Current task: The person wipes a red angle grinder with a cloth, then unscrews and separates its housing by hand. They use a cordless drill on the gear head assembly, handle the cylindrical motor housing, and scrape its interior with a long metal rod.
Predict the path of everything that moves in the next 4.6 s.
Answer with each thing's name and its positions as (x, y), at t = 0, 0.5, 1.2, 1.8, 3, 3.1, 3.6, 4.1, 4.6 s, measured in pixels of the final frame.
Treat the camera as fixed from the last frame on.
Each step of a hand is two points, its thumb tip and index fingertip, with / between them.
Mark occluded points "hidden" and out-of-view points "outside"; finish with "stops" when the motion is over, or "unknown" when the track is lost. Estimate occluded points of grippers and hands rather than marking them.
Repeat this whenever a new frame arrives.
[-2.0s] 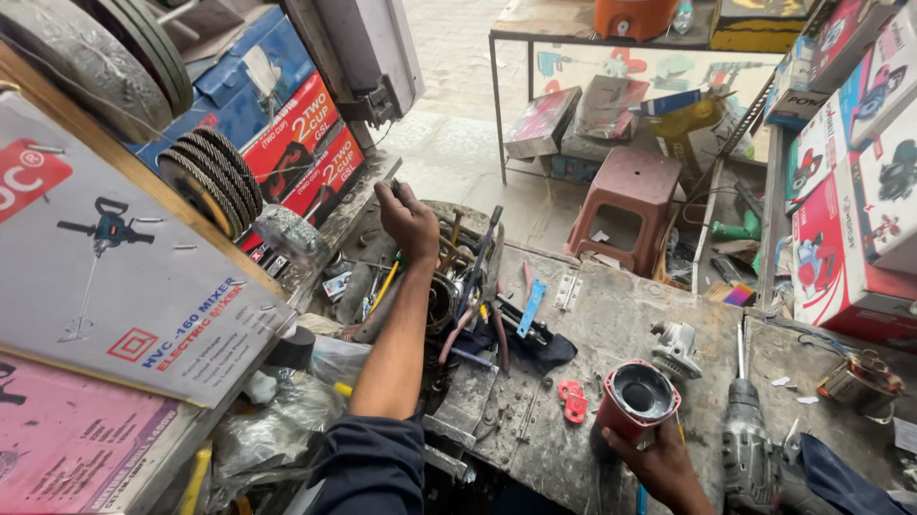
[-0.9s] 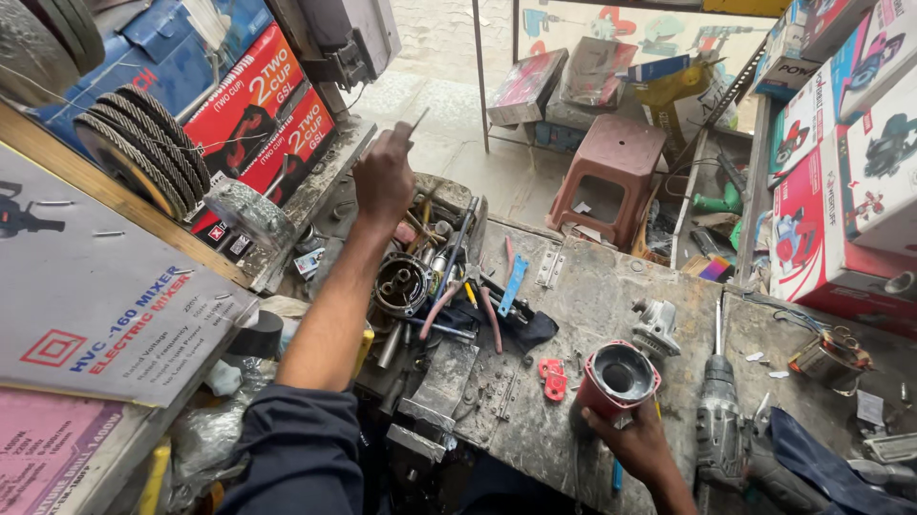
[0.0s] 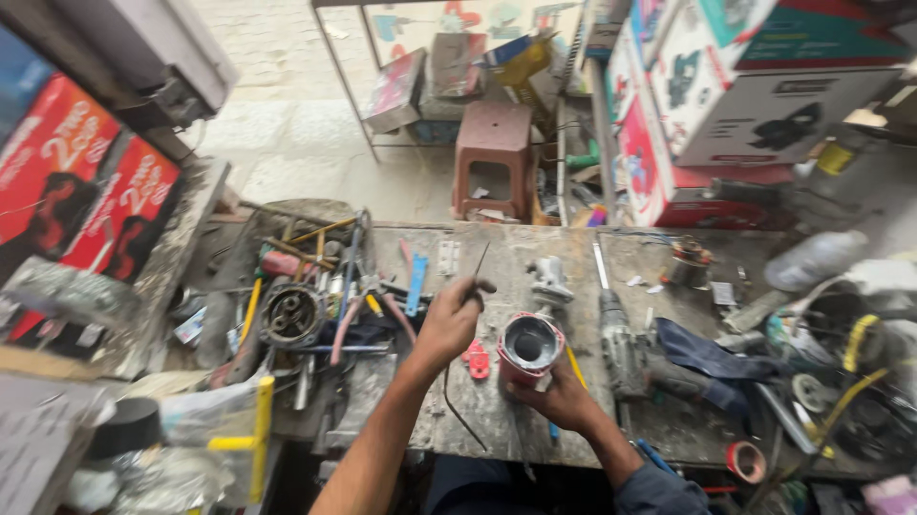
red cylindrical motor housing: (529, 352) (515, 342) (521, 332) (532, 383) (530, 408) (536, 417) stops
long bent metal rod: (453, 351) (484, 370) (517, 411) (815, 457) (586, 356) (580, 355) (564, 354) (549, 356) (555, 358)
left hand: (477, 300)/(492, 289) (525, 378)/(514, 315) (546, 364)/(512, 309) (559, 411)/(528, 353) (561, 436)/(534, 370) (561, 442)/(537, 375) stops
right hand: (512, 389)/(517, 348) (507, 388)/(518, 327) (494, 411)/(491, 414) (760, 491)/(755, 469) (568, 391)/(556, 385) (562, 390)/(552, 384) (555, 387)/(551, 387) (550, 394)/(554, 392) (550, 393)/(551, 402)

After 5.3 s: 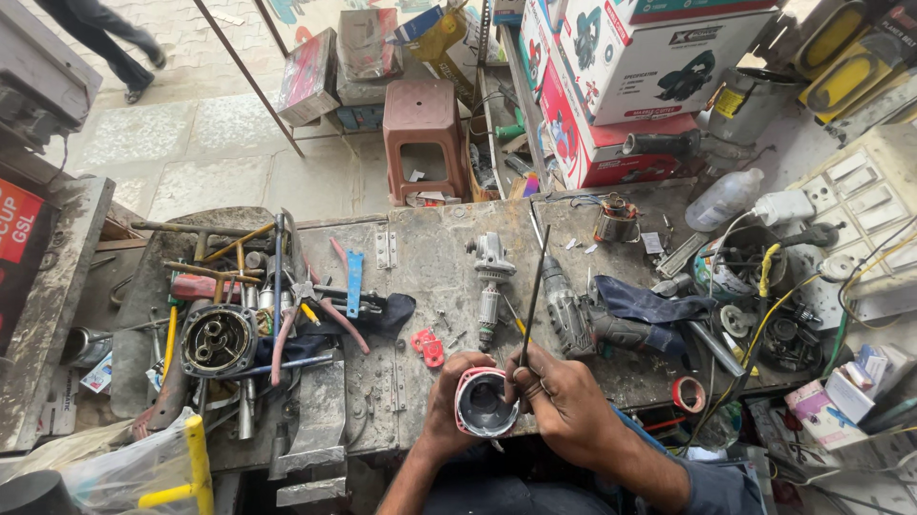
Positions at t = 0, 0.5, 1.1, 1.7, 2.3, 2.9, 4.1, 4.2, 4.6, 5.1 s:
long bent metal rod: (527, 332) (512, 341) (548, 332) (530, 333) (527, 335) (530, 333) (556, 349) (576, 353) (573, 353) (565, 356)
right hand: (516, 371)/(511, 376) (508, 380)/(513, 391) (527, 368)/(521, 376) (514, 366)/(510, 372) (511, 370)/(506, 376) (515, 364)/(507, 373) (534, 372)/(520, 380) (545, 370)/(529, 374) (543, 380)/(526, 389) (534, 384)/(521, 392)

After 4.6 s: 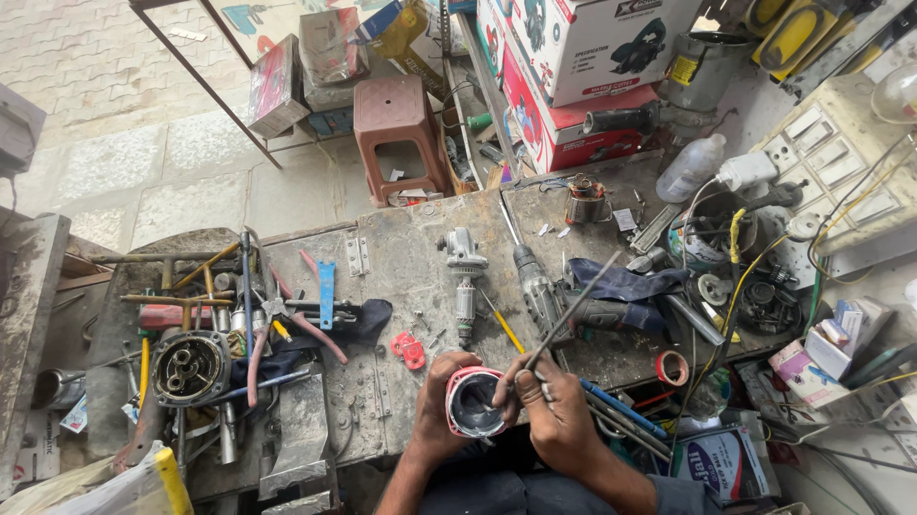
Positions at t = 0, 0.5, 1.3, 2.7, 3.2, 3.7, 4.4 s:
red cylindrical motor housing: (476, 403) (473, 404) (471, 404) (478, 398) (484, 397) (488, 379) (489, 367)
long bent metal rod: (549, 340) (541, 345) (512, 336) (494, 338) (520, 337) (572, 332) (618, 350)
left hand: (504, 413)/(467, 363) (501, 416)/(464, 363) (501, 416)/(463, 362) (504, 410)/(468, 358) (507, 411)/(472, 358) (512, 401)/(477, 343) (511, 392)/(480, 335)
right hand: (520, 372)/(506, 382) (512, 377)/(501, 385) (497, 374)/(493, 387) (488, 374)/(489, 377) (505, 354)/(496, 364) (556, 343)/(539, 348) (637, 339)/(620, 338)

